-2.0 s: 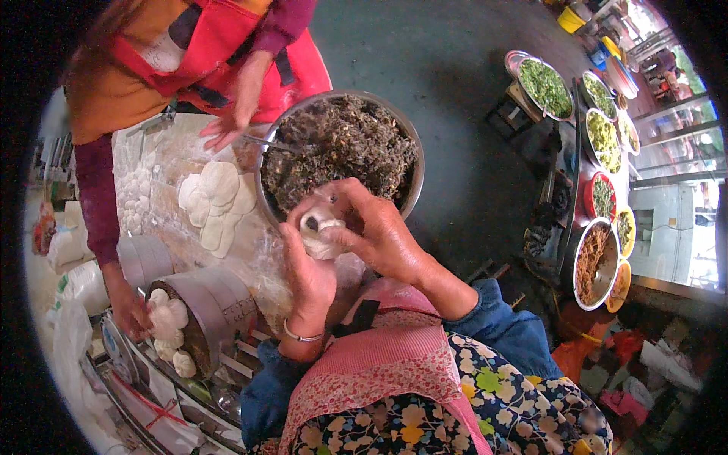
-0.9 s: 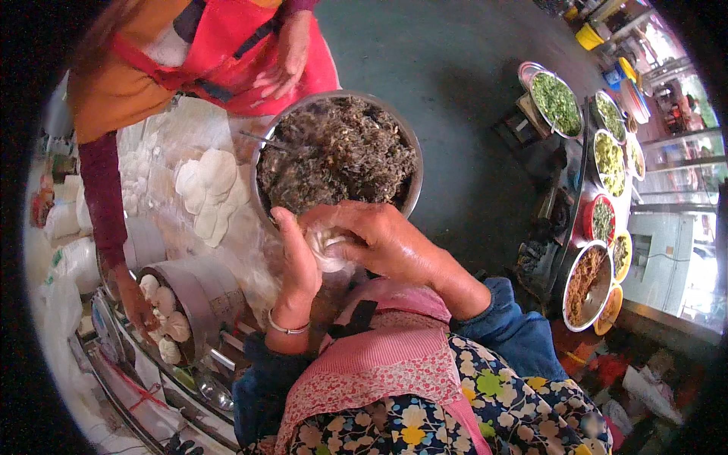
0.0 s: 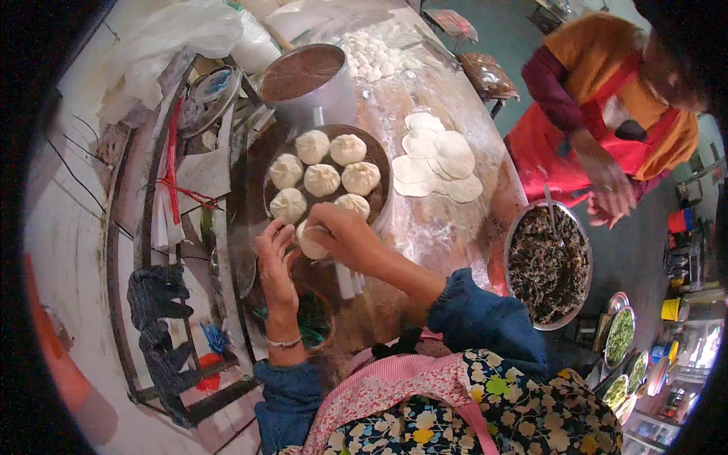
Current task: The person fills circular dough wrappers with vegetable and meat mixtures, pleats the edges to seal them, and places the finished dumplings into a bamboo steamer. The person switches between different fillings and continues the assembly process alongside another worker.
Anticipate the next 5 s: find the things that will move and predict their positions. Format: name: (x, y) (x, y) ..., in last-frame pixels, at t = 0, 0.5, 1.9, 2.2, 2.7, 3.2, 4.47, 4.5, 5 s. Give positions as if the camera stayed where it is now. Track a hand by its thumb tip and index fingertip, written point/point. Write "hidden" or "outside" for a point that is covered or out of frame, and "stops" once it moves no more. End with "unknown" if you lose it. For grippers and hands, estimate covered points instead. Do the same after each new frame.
pleated white dumpling: (314, 238) (314, 222) hidden hidden hidden hidden hidden hidden hidden
left hand: (263, 236)/(285, 219) (322, 233)/(308, 201) (563, 291)/(587, 258) (556, 289)/(580, 246) (556, 291)/(592, 281) (569, 280)/(586, 241) (554, 268)/(550, 282) (552, 268)/(549, 282) (550, 277)/(556, 292)
right hand: (315, 234)/(319, 223) (342, 229)/(340, 201) (544, 326)/(560, 298) (551, 322)/(561, 300) (557, 325)/(563, 306) (563, 322)/(567, 311) (540, 309)/(555, 293) (542, 310)/(556, 294) (551, 312)/(564, 298)

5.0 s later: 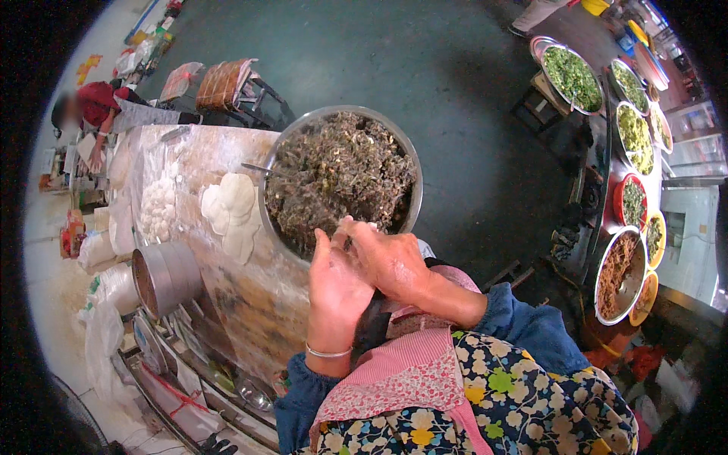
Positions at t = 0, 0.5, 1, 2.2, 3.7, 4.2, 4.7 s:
large steel bowl of dark vegetable filling: (341, 183) (341, 183) (337, 190) (512, 129) (665, 184) (651, 185) (660, 187)
left hand: (311, 232)/(348, 221) (243, 276)/(265, 255) (248, 239)/(274, 231) (398, 76)/(411, 99) (671, 151)/(666, 155) (658, 150)/(647, 149) (695, 162)/(695, 164)
right hand: (359, 250)/(351, 224) (382, 246)/(377, 238) (414, 139)/(414, 145) (573, 107)/(559, 117) (669, 219)/(662, 221) (657, 217)/(652, 223) (671, 209)/(671, 211)

